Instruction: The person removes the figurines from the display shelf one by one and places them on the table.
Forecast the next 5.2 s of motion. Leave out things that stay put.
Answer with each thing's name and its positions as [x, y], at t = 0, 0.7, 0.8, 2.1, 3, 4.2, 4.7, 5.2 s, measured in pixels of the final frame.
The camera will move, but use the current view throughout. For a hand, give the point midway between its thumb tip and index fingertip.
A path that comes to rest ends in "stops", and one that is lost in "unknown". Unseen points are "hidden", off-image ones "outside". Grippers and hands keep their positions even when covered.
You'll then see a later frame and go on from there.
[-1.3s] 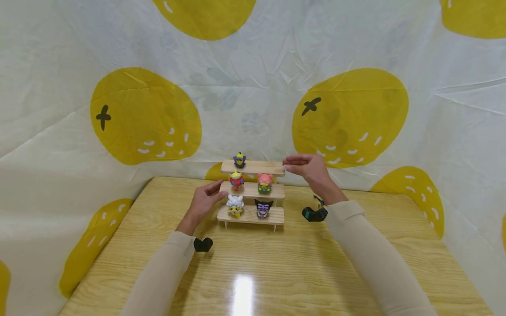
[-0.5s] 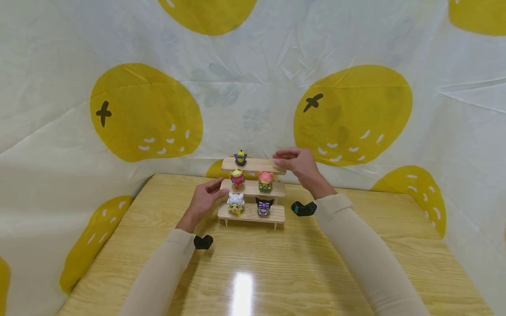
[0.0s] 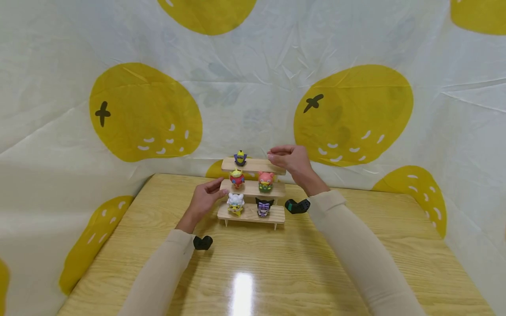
small purple and yellow figurine: [240, 158] [240, 158] [240, 158] [240, 158] [239, 160] [244, 157] [249, 157] [253, 158]
right hand: [277, 153] [264, 150] [262, 150] [246, 151] [243, 151] [246, 151] [252, 150] [256, 151]

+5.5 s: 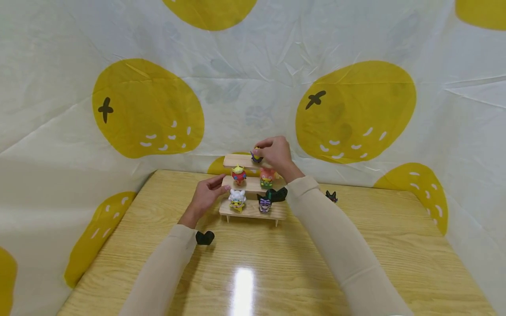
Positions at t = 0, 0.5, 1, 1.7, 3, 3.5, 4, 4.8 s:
small purple and yellow figurine: [257, 155] [260, 156] [264, 156] [270, 156] [280, 158] [284, 159] [288, 158] [292, 158]
right hand: [261, 149] [263, 149] [267, 149] [275, 149] [286, 150] [289, 150] [294, 151] [299, 152]

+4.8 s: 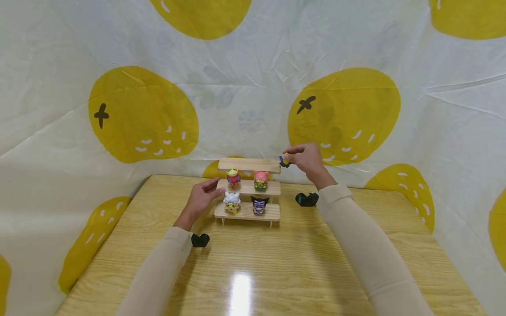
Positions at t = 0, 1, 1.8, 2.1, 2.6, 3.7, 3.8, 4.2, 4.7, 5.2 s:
small purple and yellow figurine: [285, 161] [293, 164] [298, 170] [299, 172] [299, 175] [300, 184] [299, 184] [300, 186] [300, 189] [298, 191]
right hand: [291, 155] [300, 158] [304, 164] [306, 166] [306, 170] [306, 178] [306, 179] [306, 181] [305, 184] [305, 186]

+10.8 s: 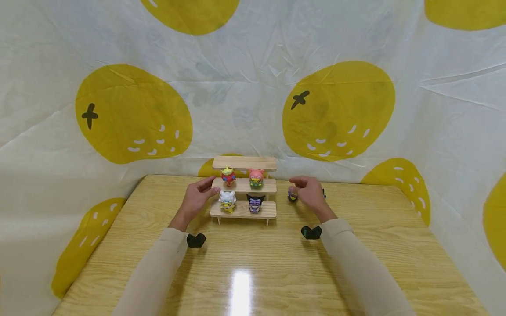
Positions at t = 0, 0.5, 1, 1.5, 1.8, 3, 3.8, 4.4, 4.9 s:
pink and green figurine: [256, 178] [256, 178] [256, 178] [256, 178] [256, 179] [263, 179] [272, 181] [273, 180] [279, 183]
right hand: [297, 184] [292, 179] [280, 179] [268, 179] [264, 177] [268, 177] [277, 179] [279, 178] [284, 180]

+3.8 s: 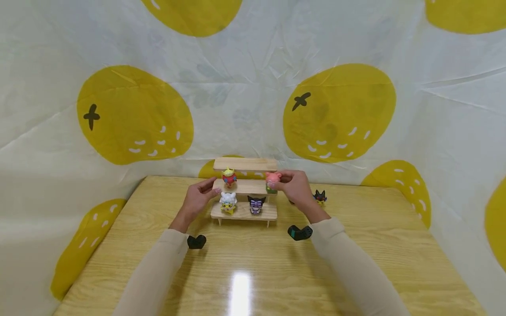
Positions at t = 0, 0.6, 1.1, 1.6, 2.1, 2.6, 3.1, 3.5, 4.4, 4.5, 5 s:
pink and green figurine: [273, 183] [274, 182] [280, 184] [285, 185] [292, 188] [300, 189] [305, 191] [308, 194] [311, 197] stops
right hand: [278, 180] [280, 179] [285, 181] [291, 183] [297, 185] [305, 188] [312, 189] [315, 192] [319, 195] stops

